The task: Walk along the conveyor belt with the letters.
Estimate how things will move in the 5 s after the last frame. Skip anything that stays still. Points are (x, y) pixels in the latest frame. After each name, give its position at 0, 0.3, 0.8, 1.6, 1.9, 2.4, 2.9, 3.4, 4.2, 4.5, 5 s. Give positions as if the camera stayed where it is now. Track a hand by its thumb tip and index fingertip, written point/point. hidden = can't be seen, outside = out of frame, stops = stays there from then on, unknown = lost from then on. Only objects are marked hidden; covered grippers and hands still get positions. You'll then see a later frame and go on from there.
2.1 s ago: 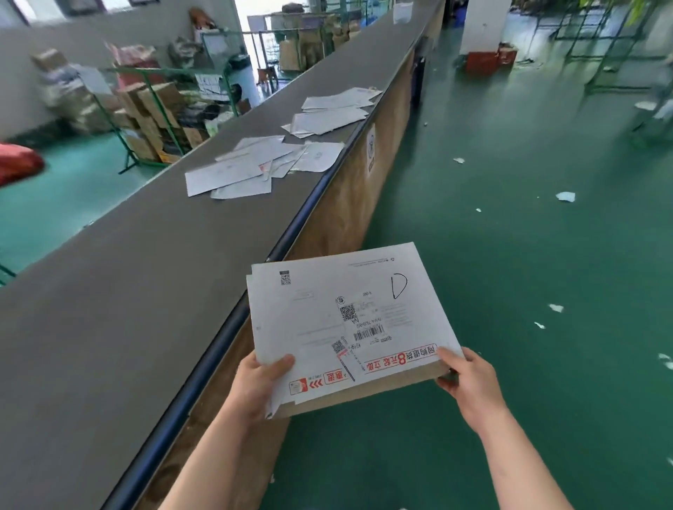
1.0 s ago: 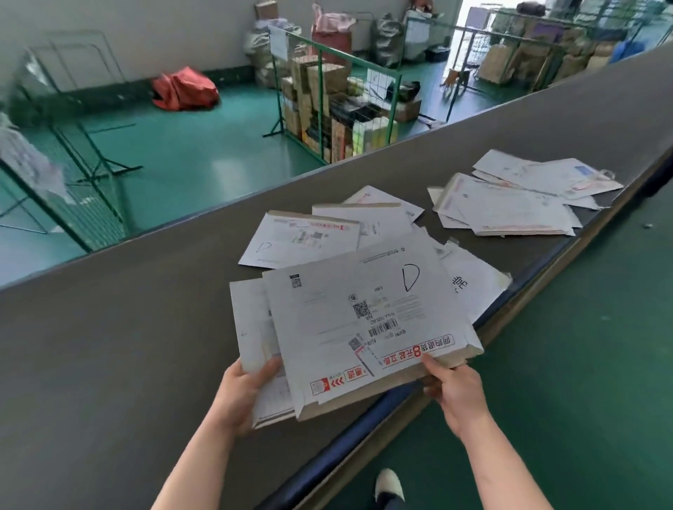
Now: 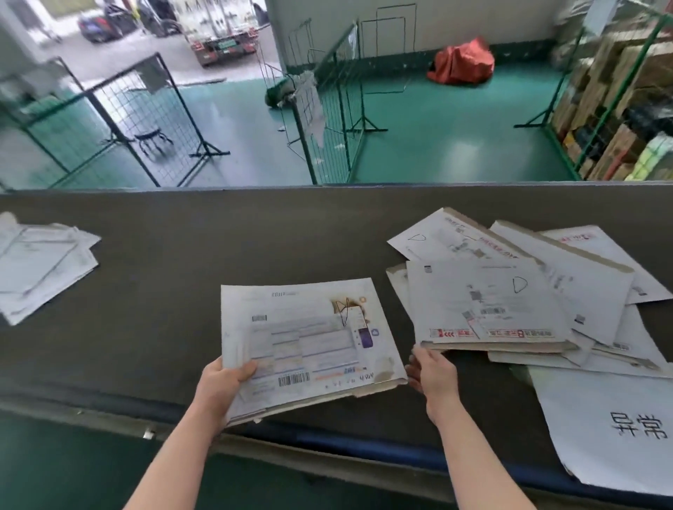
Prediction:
white EMS envelope marked A with phone picture: (310, 345) (229, 369) outside outside outside outside outside outside outside outside outside
left hand: (256, 366)/(255, 358) (161, 417)/(164, 404) outside outside outside outside outside outside outside outside outside
right hand: (416, 348)/(409, 354) (302, 360)/(300, 361) (29, 452)/(46, 438) outside outside outside outside outside outside outside outside

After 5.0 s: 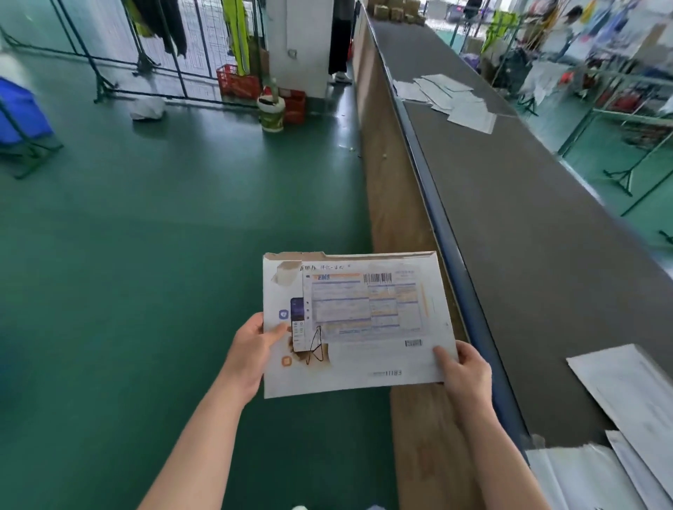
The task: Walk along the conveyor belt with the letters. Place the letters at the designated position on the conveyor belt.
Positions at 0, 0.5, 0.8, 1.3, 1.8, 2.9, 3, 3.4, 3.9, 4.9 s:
white EMS envelope marked A with phone picture: (355, 322) (358, 195) (338, 149) (335, 108) (378, 98) (464, 90) (464, 90) hidden hidden hidden
left hand: (285, 326)/(290, 319) (322, 187)/(322, 183) (310, 142)/(308, 141) (307, 95)/(307, 93) (360, 78)/(361, 77) (433, 78)/(435, 82) (441, 85)/(442, 88) (444, 113)/(442, 115) (396, 155)/(392, 157) (408, 477)/(395, 481)
right hand: (435, 346)/(437, 344) (410, 196)/(411, 197) (386, 145)/(385, 145) (366, 106)/(368, 106) (403, 103)/(404, 103) (464, 87)/(475, 94) (459, 93)/(469, 102) (429, 118)/(433, 125) (361, 158)/(361, 161) (326, 447)/(326, 468)

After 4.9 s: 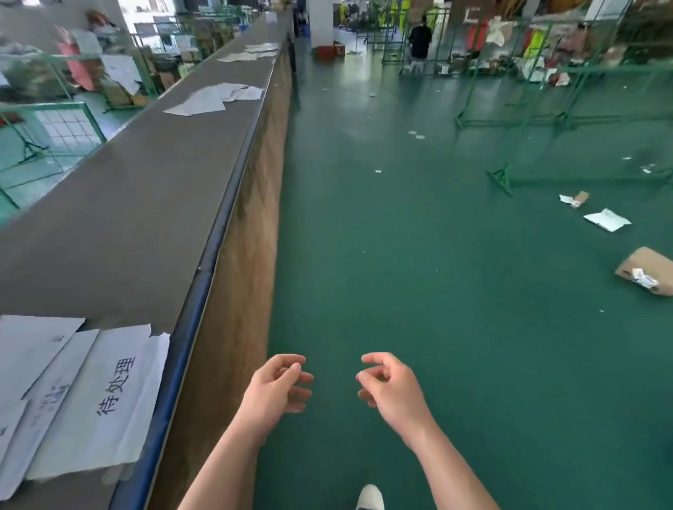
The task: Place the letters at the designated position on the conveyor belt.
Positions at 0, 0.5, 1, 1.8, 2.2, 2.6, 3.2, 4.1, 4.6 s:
left hand: (292, 367)/(303, 364) (274, 197)/(279, 195) (274, 121)/(278, 120) (280, 90)/(283, 90) (284, 66)/(286, 65) (297, 57)/(299, 55) (279, 46)/(280, 45) (290, 35)/(291, 34) (283, 32)/(284, 32)
right hand: (362, 374)/(360, 360) (319, 194)/(316, 190) (307, 126)/(306, 124) (301, 89)/(299, 89) (301, 71)/(300, 72) (307, 61)/(307, 63) (291, 46)/(291, 47) (298, 36)/(297, 36) (293, 34)/(292, 34)

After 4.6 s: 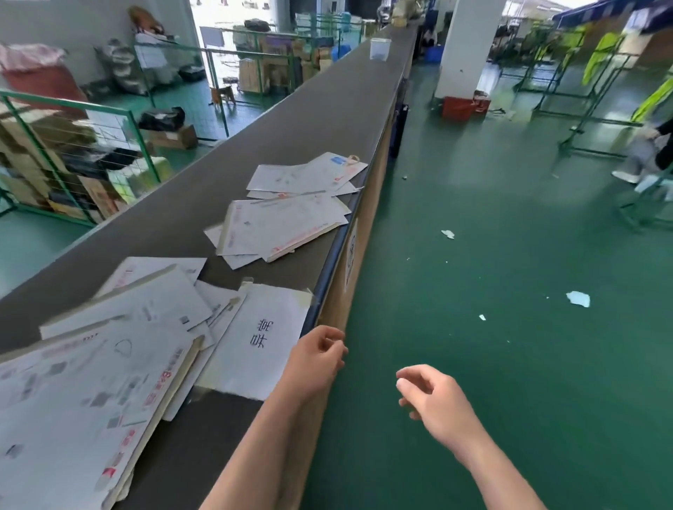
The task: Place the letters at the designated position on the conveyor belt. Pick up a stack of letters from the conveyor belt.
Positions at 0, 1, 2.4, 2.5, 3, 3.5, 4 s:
plain white envelope marked D with red banner: (286, 224) (286, 224) (301, 227) (278, 210) (261, 204) (280, 233) (291, 238)
left hand: (338, 345)/(345, 340) (336, 206)/(332, 206) (345, 207)/(342, 198) (335, 204)/(332, 199) (302, 186)/(292, 191) (304, 224)/(299, 223) (310, 233)/(302, 228)
right hand: (402, 385)/(396, 383) (372, 195)/(369, 195) (326, 189)/(311, 186) (314, 176)/(301, 167) (311, 180)/(301, 178) (318, 197)/(311, 190) (320, 201)/(318, 196)

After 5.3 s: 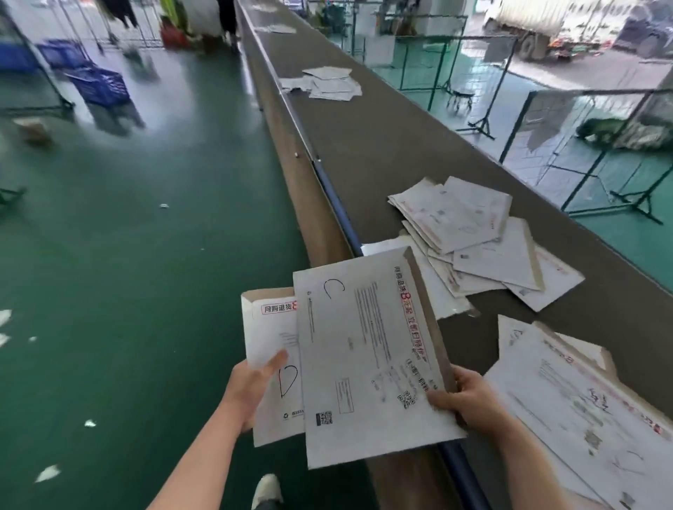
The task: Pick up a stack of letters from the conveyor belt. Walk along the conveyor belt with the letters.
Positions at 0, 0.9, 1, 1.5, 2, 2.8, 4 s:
plain white envelope marked D with red banner: (286, 363) (236, 270) (233, 256) (198, 201) (208, 154) (257, 115) (324, 146)
white envelope marked C with red banner: (373, 358) (242, 213) (241, 197) (234, 155) (230, 108) (288, 74) (314, 55)
left hand: (291, 351)/(290, 351) (209, 209)/(209, 210) (211, 190)/(210, 194) (186, 139)/(183, 147) (193, 101)/(193, 105) (254, 67)/(254, 69) (304, 72)/(303, 75)
right hand: (424, 398)/(421, 374) (266, 211)/(270, 209) (268, 194)/(272, 191) (258, 144)/(257, 141) (254, 106)/(255, 108) (303, 78)/(303, 77) (307, 82)/(308, 86)

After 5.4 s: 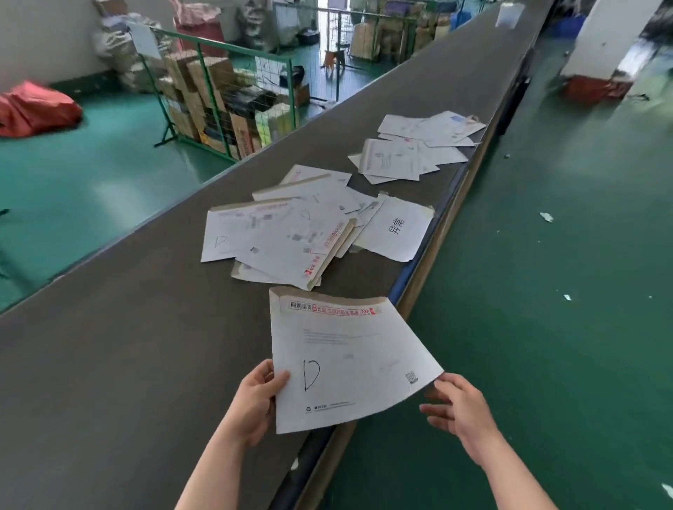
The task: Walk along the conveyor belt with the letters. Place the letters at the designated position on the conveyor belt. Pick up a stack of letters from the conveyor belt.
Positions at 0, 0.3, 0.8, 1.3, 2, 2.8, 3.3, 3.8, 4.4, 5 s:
plain white envelope marked D with red banner: (345, 360) (382, 301) (353, 204) (337, 203) stops
white envelope marked C with blue sticker: (450, 128) (450, 128) (450, 128) (450, 128) (450, 128) (452, 128) (475, 133) (471, 121) (439, 151) (471, 153)
white envelope marked B with QR label: hidden hidden hidden hidden (426, 145) (426, 145) (426, 145) (426, 145) (438, 136) (451, 149)
left hand: (288, 376)/(293, 372) (336, 304)/(339, 301) (332, 213)/(326, 213) (344, 200)/(321, 200) (487, 135)/(471, 130) (465, 126)/(450, 128) (489, 131)/(477, 133) (489, 113)/(473, 122) (453, 150)/(445, 151) (485, 154)/(479, 152)
right hand: (438, 384)/(431, 384) (451, 302)/(448, 302) (430, 180)/(426, 174) (411, 165)/(411, 165) (519, 143)/(516, 145) (489, 121)/(488, 123) (497, 129)/(494, 130) (491, 111)/(484, 115) (472, 141)/(484, 149) (495, 135)/(491, 141)

